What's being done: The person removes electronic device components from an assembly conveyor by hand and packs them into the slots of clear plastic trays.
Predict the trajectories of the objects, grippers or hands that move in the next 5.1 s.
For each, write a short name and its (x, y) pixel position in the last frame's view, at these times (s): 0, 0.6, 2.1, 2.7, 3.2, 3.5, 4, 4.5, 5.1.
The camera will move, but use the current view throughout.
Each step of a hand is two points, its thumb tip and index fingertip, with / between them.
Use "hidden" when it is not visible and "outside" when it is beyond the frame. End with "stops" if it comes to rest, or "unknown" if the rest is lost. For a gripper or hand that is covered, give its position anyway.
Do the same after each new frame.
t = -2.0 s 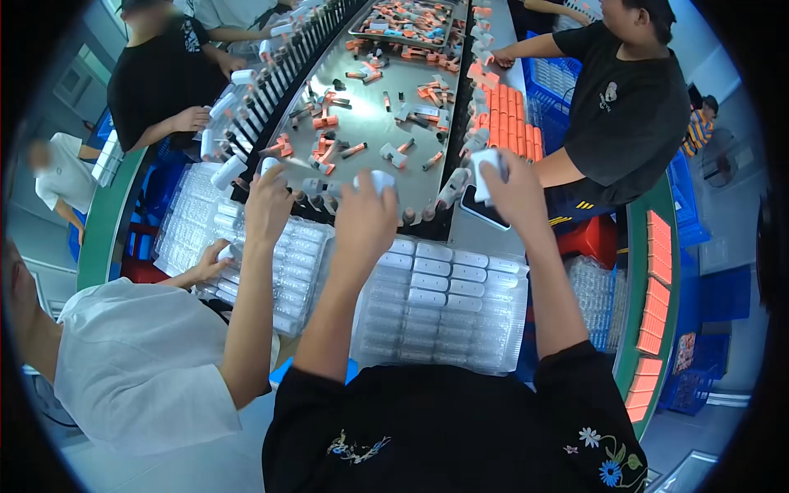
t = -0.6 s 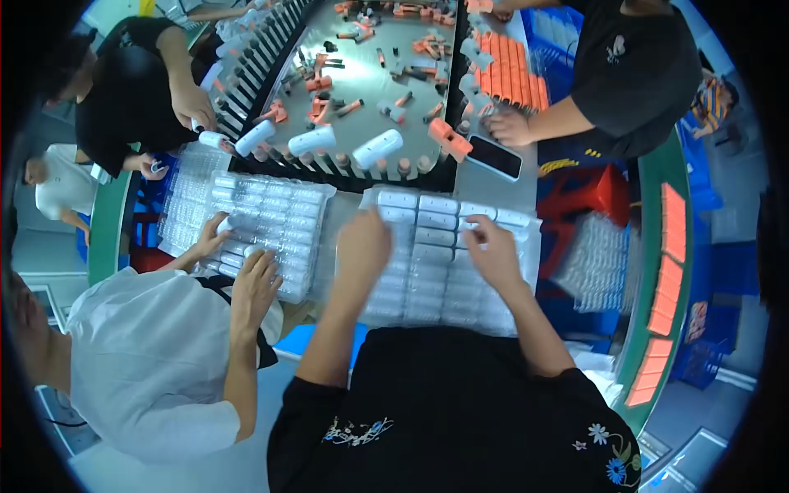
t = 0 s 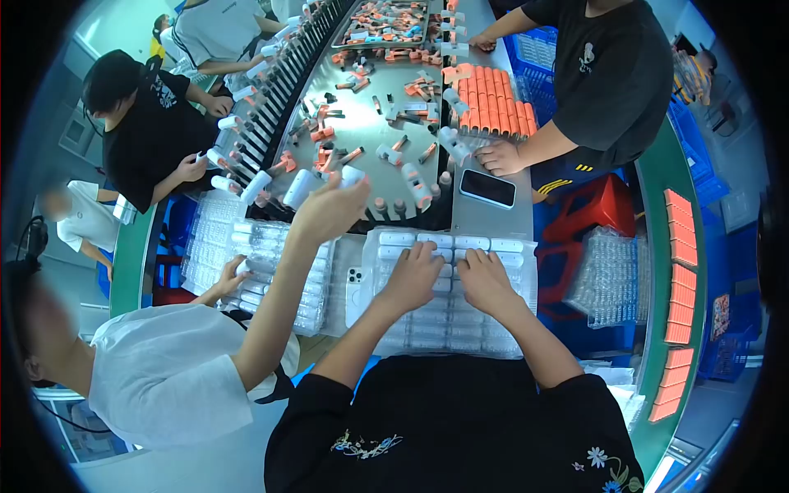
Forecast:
bunch of white plastic shells: (425, 261) (375, 197) (381, 182) (401, 164) hidden hidden hidden hidden hidden
bunch of white plastic shells: (472, 261) (492, 160) (436, 170) hidden hidden hidden hidden hidden hidden
bunch of white plastic shells: hidden hidden hidden hidden (512, 244) (485, 202) (402, 227) (411, 178) hidden
bunch of white plastic shells: hidden hidden hidden hidden hidden (389, 234) (376, 229) (361, 178) hidden
left hand: (433, 284)/(440, 263) (381, 203)/(363, 183) (395, 186)/(369, 178) (412, 172)/(392, 169) (392, 230)/(376, 221) (393, 244)/(396, 230) (376, 245)/(370, 206) (385, 196)/(360, 185) (425, 179)/(414, 170)
right hand: (470, 283)/(467, 267) (489, 166)/(489, 137) (441, 175)/(431, 154) (395, 266)/(400, 251) (512, 245)/(505, 234) (481, 216)/(490, 189) (393, 241)/(411, 223) (410, 188)/(417, 169) (478, 250)/(472, 232)

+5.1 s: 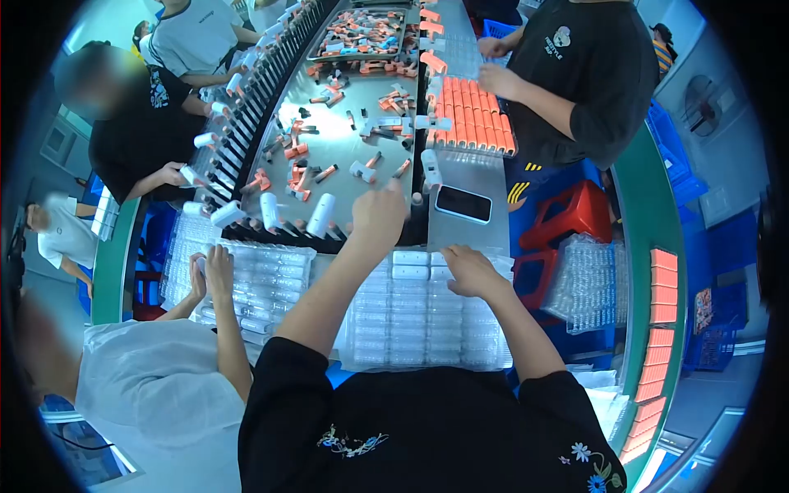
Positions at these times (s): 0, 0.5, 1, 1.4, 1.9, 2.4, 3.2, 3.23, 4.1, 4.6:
bunch of white plastic shells: (449, 261) (367, 205) (328, 207) (255, 206) hidden hidden hidden hidden hidden hidden
bunch of white plastic shells: hidden hidden hidden hidden (341, 265) (326, 221) (337, 239) (329, 241) (349, 262) (396, 237)
bunch of white plastic shells: hidden hidden hidden hidden (418, 250) (382, 200) hidden hidden hidden hidden
left hand: (400, 207)/(388, 198) (411, 280)/(414, 258) (414, 263)/(411, 253) (402, 298)/(398, 268) (353, 275)/(343, 249) (328, 219)/(313, 205) (341, 237)/(330, 217) (332, 239)/(323, 220) (359, 257)/(342, 258) (403, 244)/(395, 221)
right hand: (453, 273)/(448, 255) (388, 222)/(360, 206) (312, 228)/(324, 205) (258, 216)/(268, 195) (423, 267)/(427, 247) (389, 222)/(403, 211) (374, 230)/(369, 210) (370, 227)/(366, 205) (464, 320)/(465, 306) (472, 325)/(472, 313)

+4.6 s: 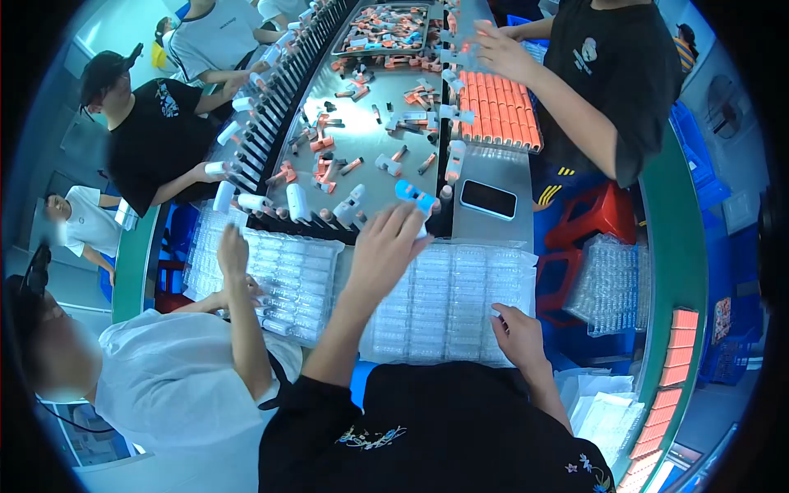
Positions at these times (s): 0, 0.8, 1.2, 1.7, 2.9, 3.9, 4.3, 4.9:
clear plastic tray: (449, 303) (461, 301) (639, 403) (609, 441) (624, 431) stops
thin white liner sheet: hidden (484, 325) (608, 400) (602, 422) (594, 415) stops
bunch of white plastic shells: hidden hidden hidden hidden (512, 235) (453, 198) (378, 212) hidden
left hand: (426, 236)/(418, 212) (362, 271)/(345, 270) (393, 342)/(393, 328) (400, 363)/(412, 340) (417, 212)/(387, 202) (405, 186)/(389, 189) (425, 318)/(418, 307) (434, 359)/(437, 345)
right hand: (492, 321)/(493, 308) (541, 314)/(542, 312) (628, 470)/(635, 465) (609, 435)/(615, 433) (510, 258)/(499, 234) (454, 217)/(445, 190) (385, 228)/(382, 198) (464, 362)/(463, 351)

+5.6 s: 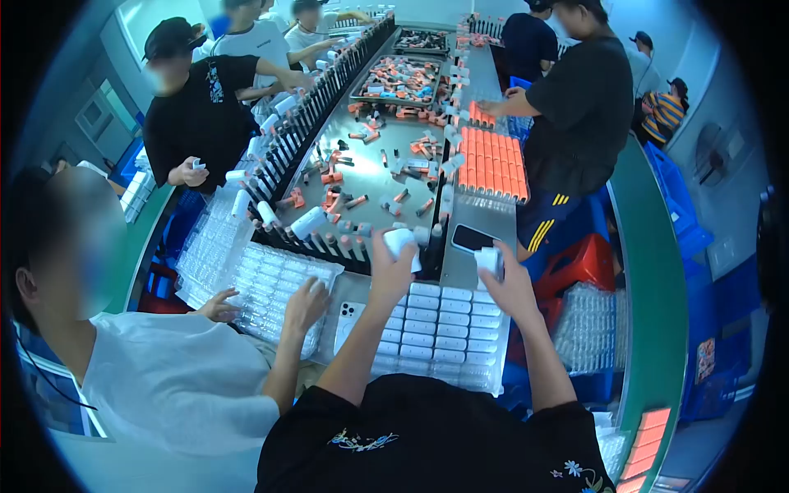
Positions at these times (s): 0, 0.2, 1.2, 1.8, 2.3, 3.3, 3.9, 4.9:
bunch of white plastic shells: (401, 246) (368, 251) (377, 216) (399, 225) (356, 215) hidden hidden hidden
bunch of white plastic shells: (489, 263) (435, 208) (455, 229) hidden hidden hidden hidden hidden
bunch of white plastic shells: hidden hidden hidden hidden hidden (417, 340) (408, 319) (426, 228)
left hand: (413, 244)/(398, 233) (379, 243)/(373, 241) (381, 227)/(369, 221) (411, 230)/(392, 227) (367, 223)/(350, 218) (423, 363)/(430, 341) (416, 336)/(404, 301) (424, 228)/(415, 208)
right hand: (480, 270)/(495, 241) (432, 212)/(448, 199) (445, 232)/(461, 223) (384, 293)/(381, 276) (487, 356)/(485, 343) (401, 260)/(416, 233) (428, 290)/(435, 277) (458, 352)/(455, 340)

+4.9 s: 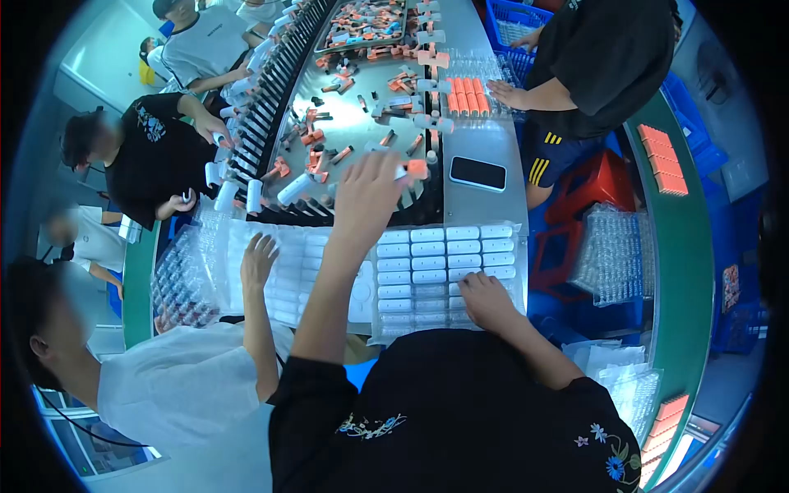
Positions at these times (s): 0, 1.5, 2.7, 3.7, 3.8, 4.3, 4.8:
bunch of white plastic shells: hidden (378, 234) (398, 154) hidden hidden hidden hidden
bunch of white plastic shells: hidden hidden hidden (498, 260) (498, 258) (454, 148) (429, 229)
bunch of white plastic shells: hidden hidden hidden hidden hidden (385, 265) (401, 177)
left hand: (398, 173)/(384, 153) (391, 249)/(365, 209) (406, 161)/(392, 130) (370, 256)/(364, 246) (392, 280)/(392, 261) (389, 281)/(391, 263) (403, 188)/(390, 156)
right hand: (471, 300)/(466, 287) (417, 233)/(425, 210) (339, 210)/(341, 189) (501, 272)/(494, 257) (498, 270)/(495, 256) (445, 142)/(461, 133) (422, 235)/(433, 216)

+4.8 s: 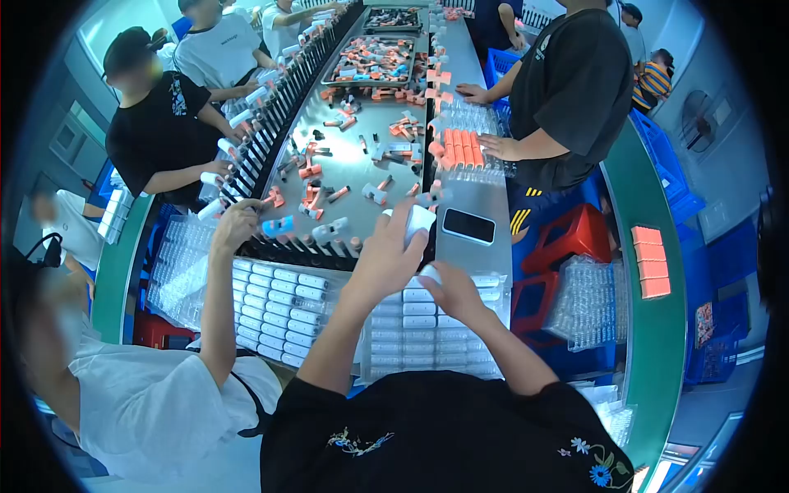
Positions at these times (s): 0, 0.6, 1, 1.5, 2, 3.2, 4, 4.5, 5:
bunch of white plastic shells: (429, 275) (428, 213) (373, 221) hidden hidden hidden hidden hidden hidden
bunch of white plastic shells: (418, 224) (359, 219) (395, 240) (348, 224) (314, 212) hidden hidden hidden hidden
bunch of white plastic shells: hidden hidden hidden (456, 309) (456, 262) hidden hidden hidden hidden
bunch of white plastic shells: hidden hidden hidden hidden hidden (386, 283) (302, 207) (357, 207) (296, 208)
left hand: (420, 235)/(408, 203) (389, 225)/(362, 217) (405, 243)/(389, 234) (390, 221)/(380, 213) (324, 212)/(309, 214) (389, 305)/(380, 262) (309, 217)/(302, 193) (364, 223)/(365, 199) (304, 213)/(285, 193)
right hand: (422, 280)/(433, 263) (428, 225)/(417, 204) (382, 270)/(380, 245) (459, 321)/(454, 307) (453, 280)/(459, 241) (396, 269)/(394, 260) (486, 287)/(488, 263) (484, 293)/(484, 272) (496, 295)/(489, 276)

